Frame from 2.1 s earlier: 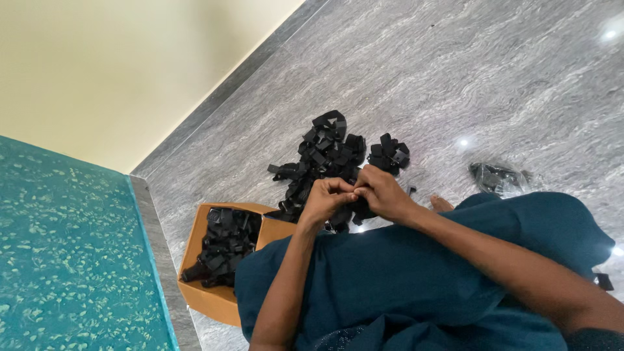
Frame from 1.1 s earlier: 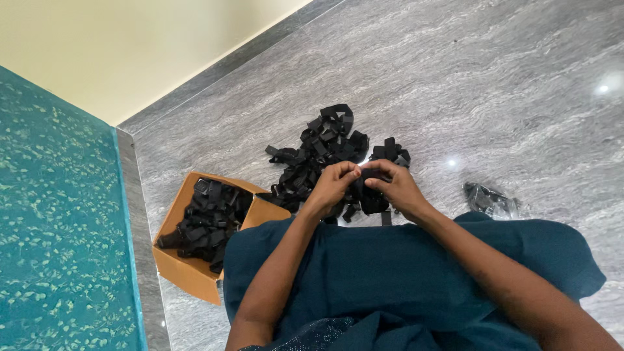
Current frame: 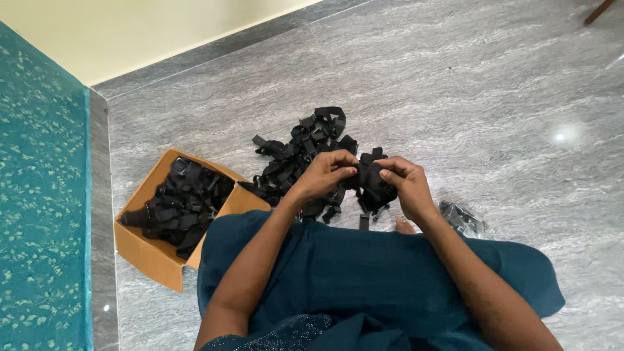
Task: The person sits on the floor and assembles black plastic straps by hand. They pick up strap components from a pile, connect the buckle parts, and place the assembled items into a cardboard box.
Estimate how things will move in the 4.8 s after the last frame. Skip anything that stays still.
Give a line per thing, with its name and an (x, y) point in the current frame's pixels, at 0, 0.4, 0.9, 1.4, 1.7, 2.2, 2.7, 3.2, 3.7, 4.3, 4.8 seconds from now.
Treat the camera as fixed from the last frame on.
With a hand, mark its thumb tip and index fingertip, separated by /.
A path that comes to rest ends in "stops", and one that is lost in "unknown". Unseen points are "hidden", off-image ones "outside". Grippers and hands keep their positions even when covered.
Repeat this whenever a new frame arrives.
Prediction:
black strap with buckles: (371, 185) (365, 195) (376, 184) (359, 182) (344, 164) (356, 160) (381, 167) (363, 165) (369, 162) (376, 160) (380, 179)
left hand: (356, 170)/(358, 168) (353, 163)/(357, 164) (359, 186)/(353, 174) (349, 158)/(350, 148) (336, 140)/(339, 134) (328, 132)/(332, 135) (390, 186)/(386, 146) (370, 164)/(363, 133) (356, 157)/(359, 132) (360, 176)/(368, 151) (372, 170)/(374, 139)
right hand: (381, 173)/(374, 165) (372, 186)/(364, 182) (385, 177)/(377, 172) (404, 147)/(396, 144) (365, 186)/(365, 172) (383, 166)/(381, 168) (401, 150)/(391, 157) (377, 175)/(375, 153) (409, 163)/(399, 143) (408, 153)/(393, 131) (386, 164)/(377, 146)

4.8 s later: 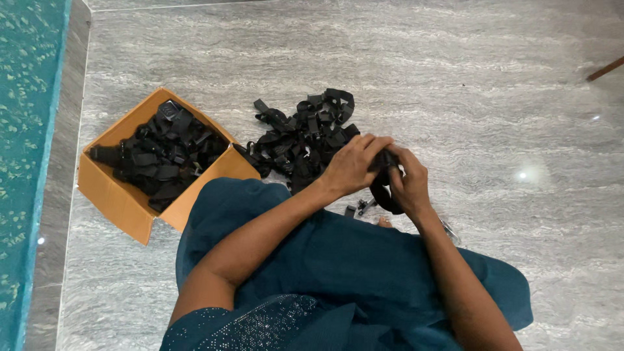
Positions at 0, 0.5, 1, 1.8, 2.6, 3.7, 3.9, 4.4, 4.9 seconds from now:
black strap with buckles: (384, 177) (352, 153) (357, 162) (372, 185) (362, 180) (342, 190) (352, 186) (288, 156) (163, 147)
left hand: (379, 167)/(392, 137) (342, 124)/(346, 109) (349, 147)/(354, 134) (358, 194)/(369, 162) (341, 159)/(340, 153) (330, 152)/(332, 149) (338, 157)/(334, 146) (284, 148)/(289, 139) (187, 118)/(174, 105)
right hand: (392, 164)/(389, 145) (387, 174)/(383, 165) (388, 161)/(379, 156) (391, 180)/(397, 171) (386, 175)/(379, 165) (367, 192)/(364, 179) (374, 186)/(370, 178) (382, 192)/(383, 173) (387, 198)/(387, 184)

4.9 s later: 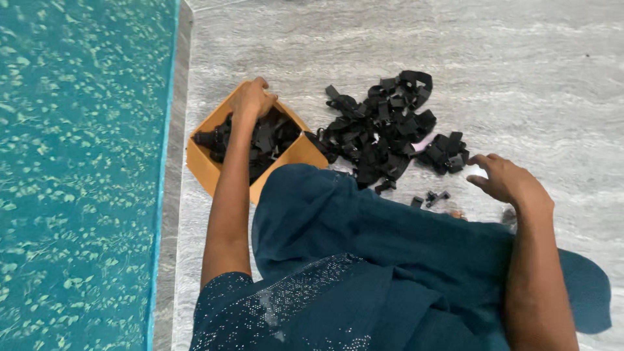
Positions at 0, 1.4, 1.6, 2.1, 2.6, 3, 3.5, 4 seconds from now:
black strap with buckles: hidden (370, 171) (373, 173) (410, 155) (432, 166) (398, 167) (408, 179) (404, 170)
left hand: (276, 99)/(266, 88) (379, 185)/(394, 180) (392, 167)/(417, 152) (408, 136)/(427, 96) (417, 144)/(435, 178) (399, 124)/(402, 143) (393, 163)/(377, 175) (385, 140)/(374, 148)
right hand: (471, 179)/(472, 164) (457, 172)/(460, 160) (456, 177)/(459, 165) (418, 155)/(416, 150) (461, 144)/(453, 137) (405, 194)/(400, 172) (407, 194)/(405, 168) (419, 181)/(422, 168)

